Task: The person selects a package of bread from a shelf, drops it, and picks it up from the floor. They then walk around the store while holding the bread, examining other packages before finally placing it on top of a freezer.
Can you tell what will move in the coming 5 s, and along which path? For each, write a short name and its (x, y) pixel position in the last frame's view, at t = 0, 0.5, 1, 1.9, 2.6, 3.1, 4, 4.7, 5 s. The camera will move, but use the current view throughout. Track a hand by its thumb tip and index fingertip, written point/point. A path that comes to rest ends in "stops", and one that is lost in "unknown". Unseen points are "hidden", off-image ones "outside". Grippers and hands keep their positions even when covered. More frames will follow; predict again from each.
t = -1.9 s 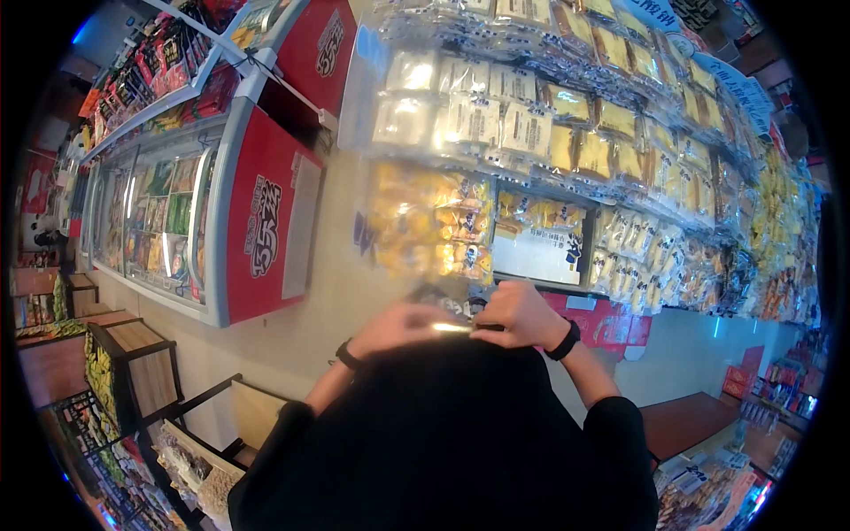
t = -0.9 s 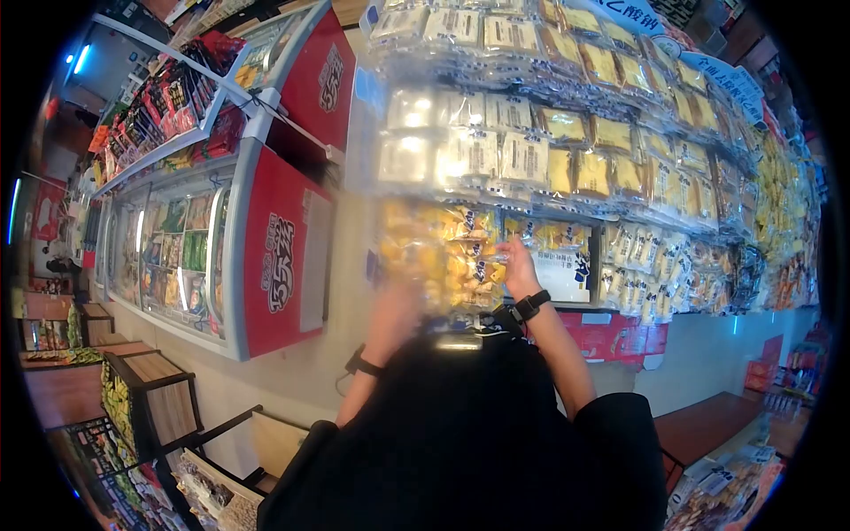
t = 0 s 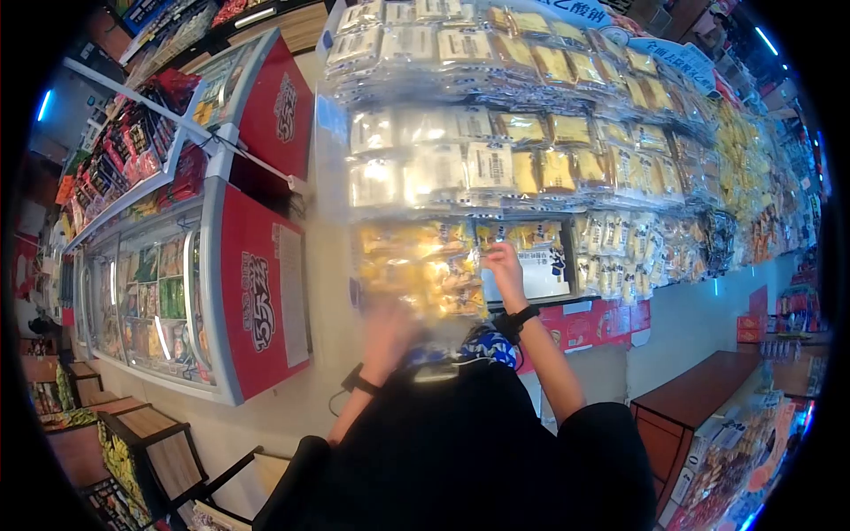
yellow bread packet: (495, 234) (507, 239) (532, 280) (553, 279) (428, 260) (404, 254) (666, 267) hidden hidden
left hand: (411, 329)/(411, 307) (505, 289)/(503, 275) (525, 294)/(517, 284) (552, 306)/(544, 277) (419, 279)/(396, 251) (402, 279)/(387, 250) (546, 280)/(551, 282) (549, 261)/(553, 258) (548, 256)/(550, 259)
right hand: (484, 261)/(493, 247) (506, 256)/(503, 234) (544, 295)/(530, 278) (548, 290)/(541, 274) (446, 270)/(436, 243) (416, 267)/(410, 247) (784, 348)/(798, 313) (797, 343)/(809, 305) (804, 354)/(820, 311)

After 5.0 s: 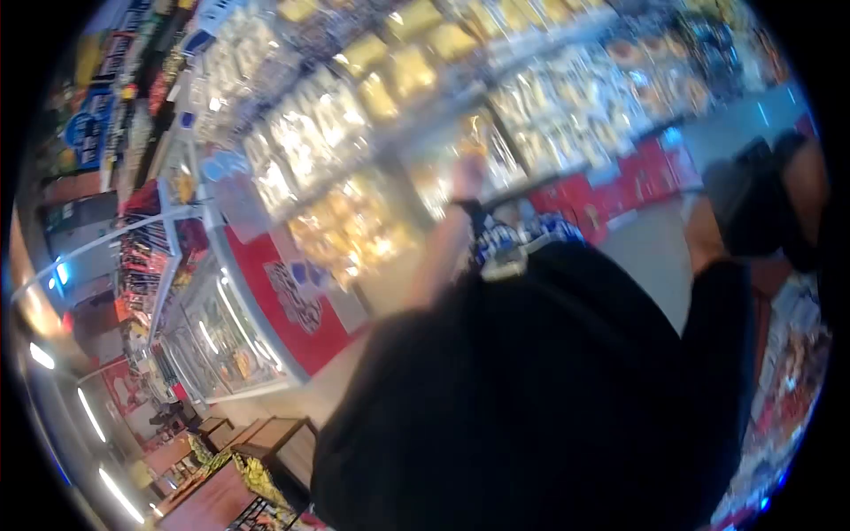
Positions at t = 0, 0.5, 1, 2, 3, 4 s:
yellow bread packet: (474, 137) (475, 145) (384, 201) (352, 227) hidden hidden
yellow bread packet: hidden hidden hidden hidden (302, 228) (362, 208)
left hand: (469, 160)/(473, 162) (460, 166)/(452, 158) (370, 229)/(352, 218) (329, 270)/(330, 260) (319, 242)/(315, 233) (350, 231)/(351, 223)

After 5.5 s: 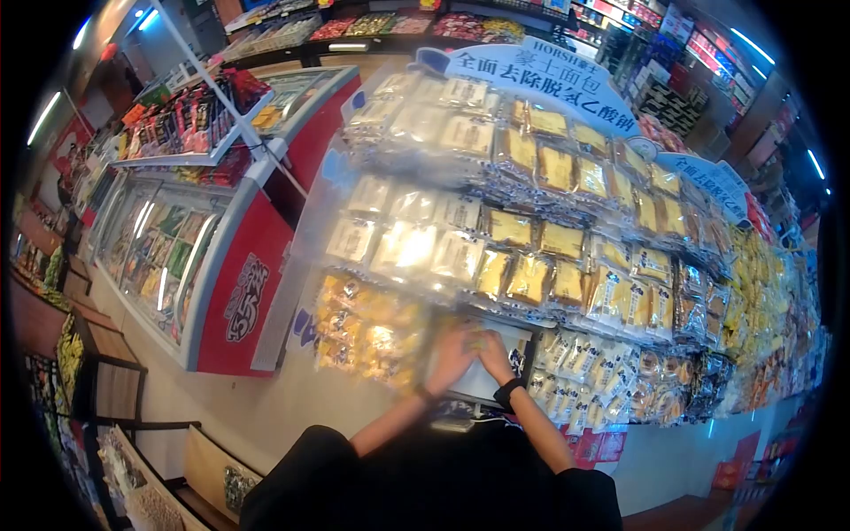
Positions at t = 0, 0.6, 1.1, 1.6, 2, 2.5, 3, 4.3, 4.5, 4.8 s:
yellow bread packet: hidden (399, 341) (462, 364) (462, 363) (458, 360) stops
yellow bread packet: hidden hidden hidden hidden hidden (397, 322) (401, 310) (485, 387) (486, 388) (473, 386)
left hand: (473, 349)/(475, 330) (389, 360)/(381, 346) (456, 376)/(454, 363) (459, 378)/(452, 361) (466, 384)/(462, 365) (412, 349)/(410, 329) (390, 335)/(393, 323) (470, 409)/(477, 386) (470, 409)/(477, 384) (464, 407)/(470, 382)
right hand: (472, 350)/(469, 334) (425, 366)/(421, 339) (484, 380)/(478, 365) (467, 376)/(466, 368) (471, 371)/(470, 356) (445, 343)/(442, 329) (417, 319)/(418, 315) (497, 391)/(497, 389) (499, 391)/(498, 389) (481, 384)/(482, 386)

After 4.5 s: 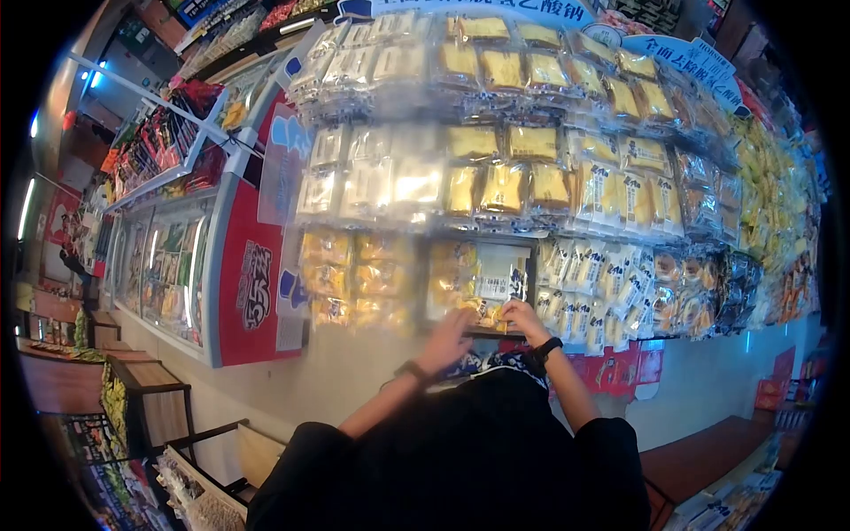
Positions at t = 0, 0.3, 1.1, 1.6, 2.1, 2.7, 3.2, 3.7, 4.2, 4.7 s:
yellow bread packet: (486, 315) (473, 315) (460, 310) (441, 315) stops
yellow bread packet: hidden hidden hidden (383, 312) (402, 308) (456, 259) (458, 255) (459, 258) (452, 257) (452, 257)
left hand: (470, 340)/(473, 311) (463, 339)/(465, 310) (454, 326)/(452, 307) (372, 322)/(361, 310) (390, 314)/(386, 303) (455, 271)/(450, 261) (458, 281)/(451, 249) (458, 283)/(452, 255) (384, 286)/(370, 272) (374, 278)/(373, 272)
right hand: (502, 316)/(501, 314) (483, 313)/(485, 314) (467, 309)/(470, 307) (418, 312)/(417, 318) (427, 311)/(431, 310) (471, 281)/(474, 261) (466, 280)/(466, 249) (467, 284)/(462, 255) (416, 294)/(413, 272) (415, 289)/(410, 270)

